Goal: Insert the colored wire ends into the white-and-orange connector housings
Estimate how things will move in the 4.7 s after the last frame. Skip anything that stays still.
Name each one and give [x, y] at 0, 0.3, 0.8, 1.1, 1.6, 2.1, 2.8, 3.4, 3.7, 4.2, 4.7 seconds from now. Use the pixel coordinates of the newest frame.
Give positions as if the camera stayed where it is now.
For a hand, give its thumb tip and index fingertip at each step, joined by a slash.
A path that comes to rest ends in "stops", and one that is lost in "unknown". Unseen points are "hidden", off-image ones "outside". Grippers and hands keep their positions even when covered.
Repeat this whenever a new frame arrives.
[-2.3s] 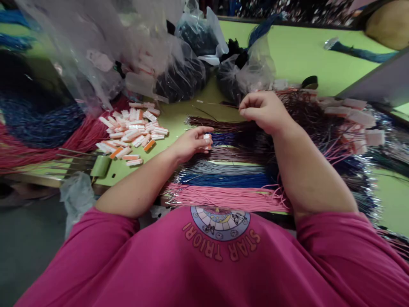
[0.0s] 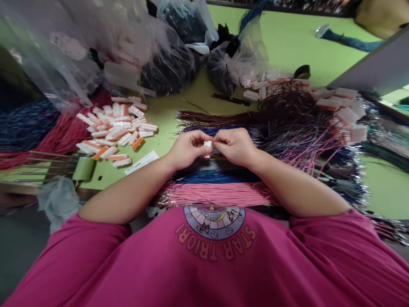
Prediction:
white-and-orange connector housing: [208, 148] [207, 147] [205, 143] [185, 120] [186, 121] [187, 124] [202, 143] [203, 145] [205, 147] [188, 124] [190, 129]
dark brown wire: [215, 142] [215, 141] [215, 136] [214, 117] [211, 118] [212, 118] hidden hidden hidden hidden hidden
violet-blue wire: hidden hidden hidden hidden [226, 130] [241, 134] [216, 137] [214, 139] [212, 143] [214, 129] [215, 130]
left hand: [219, 150]/[212, 143] [218, 149]/[210, 141] [212, 146]/[208, 137] [191, 118]/[183, 110] [190, 122]/[185, 113] [192, 124]/[186, 115] [209, 146]/[204, 133] [212, 146]/[207, 139] [214, 148]/[209, 141] [193, 125]/[189, 115] [195, 130]/[192, 120]
right hand: [214, 141]/[213, 148] [215, 141]/[212, 147] [215, 137]/[214, 141] [229, 129]/[224, 131] [229, 128]/[224, 129] [241, 134]/[238, 136] [219, 140]/[217, 143] [215, 142]/[216, 149] [213, 143]/[214, 147] [222, 148]/[215, 144] [228, 143]/[226, 146]

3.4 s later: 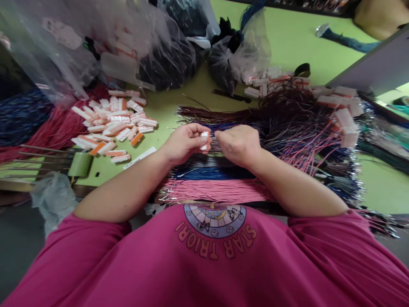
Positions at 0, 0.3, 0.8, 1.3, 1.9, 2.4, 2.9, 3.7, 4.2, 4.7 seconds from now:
white-and-orange connector housing: [205, 141] [207, 142] [190, 120] [192, 124] [204, 139] [205, 139] [205, 139] [195, 130] [203, 135] [205, 142]
violet-blue wire: [215, 136] [214, 139] [216, 125] [217, 126] hidden hidden hidden hidden hidden hidden
light brown wire: hidden hidden hidden [227, 139] [219, 137] [218, 137] [213, 138] [221, 131] [215, 135] [212, 140]
left hand: [214, 142]/[209, 134] [216, 144]/[211, 137] [195, 120]/[191, 110] [197, 126]/[194, 116] [210, 144]/[206, 130] [213, 145]/[206, 131] [215, 144]/[208, 133] [204, 134]/[198, 124] [209, 139]/[206, 126] [214, 147]/[209, 136]
right hand: [217, 138]/[217, 145] [214, 140]/[215, 143] [223, 145]/[216, 140] [231, 140]/[227, 143] [222, 138]/[215, 139] [220, 138]/[214, 142] [214, 139]/[210, 144] [221, 133]/[218, 138] [217, 135]/[212, 141] [212, 137]/[210, 144]

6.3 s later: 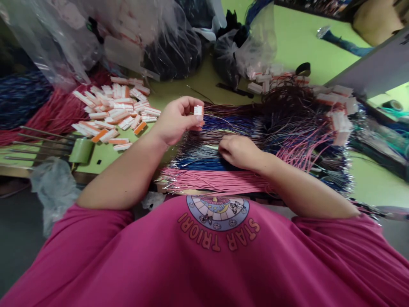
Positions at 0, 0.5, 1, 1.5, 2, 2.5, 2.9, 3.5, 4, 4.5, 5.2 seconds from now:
white-and-orange connector housing: [199, 115] [200, 117] [207, 126] [209, 128] [211, 133] [202, 124] stops
gray wire: [220, 150] [239, 144] [204, 154] [220, 132] [217, 134] [220, 126] [229, 130] stops
left hand: [202, 120]/[203, 106] [203, 121]/[204, 107] [212, 134]/[211, 117] [215, 136]/[212, 120] [219, 141]/[212, 125] [212, 131]/[207, 118] [208, 128]/[205, 115] [208, 128]/[206, 117] [208, 130]/[206, 117] stops
right hand: [221, 150]/[220, 154] [245, 143]/[244, 150] [208, 154]/[201, 160] [222, 133]/[219, 138] [219, 137]/[218, 142] [227, 136]/[220, 137] [219, 166]/[219, 169] [220, 164]/[219, 166] [218, 163]/[219, 167] [218, 161]/[218, 163] [210, 164]/[208, 167]

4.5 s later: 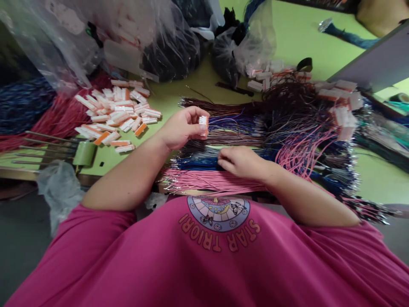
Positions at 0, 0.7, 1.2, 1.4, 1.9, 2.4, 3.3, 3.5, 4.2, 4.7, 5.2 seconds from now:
white-and-orange connector housing: [203, 125] [204, 124] [203, 122] [206, 125] [209, 131] [209, 133] [210, 133] [204, 124] [204, 124] [199, 124] [205, 127]
blue wire: hidden [206, 161] [221, 151] [244, 152] [219, 137] [220, 136] [218, 138] [221, 133] [228, 132] [225, 133] hidden
pink wire: hidden hidden hidden hidden hidden hidden hidden hidden [223, 172] [202, 168] [173, 192]
left hand: [208, 130]/[207, 117] [208, 131]/[207, 118] [208, 128]/[207, 115] [210, 132]/[209, 118] [215, 140]/[213, 123] [216, 138]/[213, 125] [216, 140]/[213, 129] [210, 131]/[208, 119] [207, 130]/[207, 117] [202, 132]/[205, 116] [209, 136]/[210, 119]
right hand: [219, 161]/[219, 163] [211, 164]/[209, 166] [228, 154]/[225, 156] [249, 155]/[247, 161] [222, 140]/[214, 142] [225, 138]/[223, 143] [221, 139]/[220, 143] [223, 148]/[219, 146] [230, 174]/[231, 180] [209, 170]/[206, 174] [180, 187]/[174, 195]

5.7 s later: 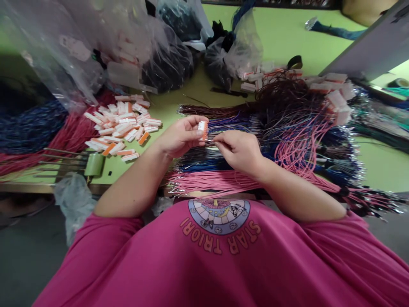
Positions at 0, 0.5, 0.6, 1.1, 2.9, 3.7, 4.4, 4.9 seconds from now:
pink wire: [215, 142] [214, 142] [215, 142] [236, 165] hidden hidden hidden hidden
dark brown wire: hidden hidden hidden hidden hidden [233, 96] [213, 127] [216, 121]
left hand: [209, 138]/[207, 121] [210, 137]/[207, 124] [210, 137]/[207, 124] [214, 141]/[208, 125] [157, 124]/[158, 120] [207, 124]/[206, 117] [214, 135]/[209, 125] [213, 131]/[207, 121]
right hand: [215, 141]/[209, 143] [215, 143]/[215, 148] [215, 142]/[215, 146] [213, 144]/[215, 152] unknown

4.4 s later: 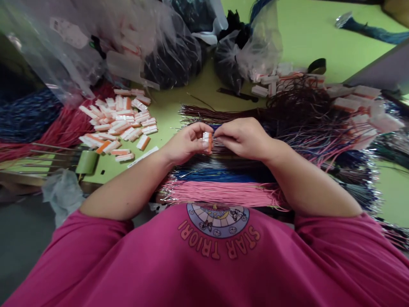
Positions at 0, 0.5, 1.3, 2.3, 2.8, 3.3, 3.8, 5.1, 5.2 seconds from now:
left hand: [214, 147]/[210, 133] [213, 142]/[208, 128] [213, 140]/[211, 132] [215, 144]/[212, 132] [215, 141]/[211, 131] [215, 140]/[210, 131] [212, 138]/[209, 130] [214, 140]/[210, 131] [216, 142]/[211, 133]
right hand: [217, 139]/[212, 140] [220, 132]/[217, 133] [215, 137]/[215, 143] [217, 134]/[211, 137] [216, 132]/[212, 136] [216, 136]/[217, 141] stops

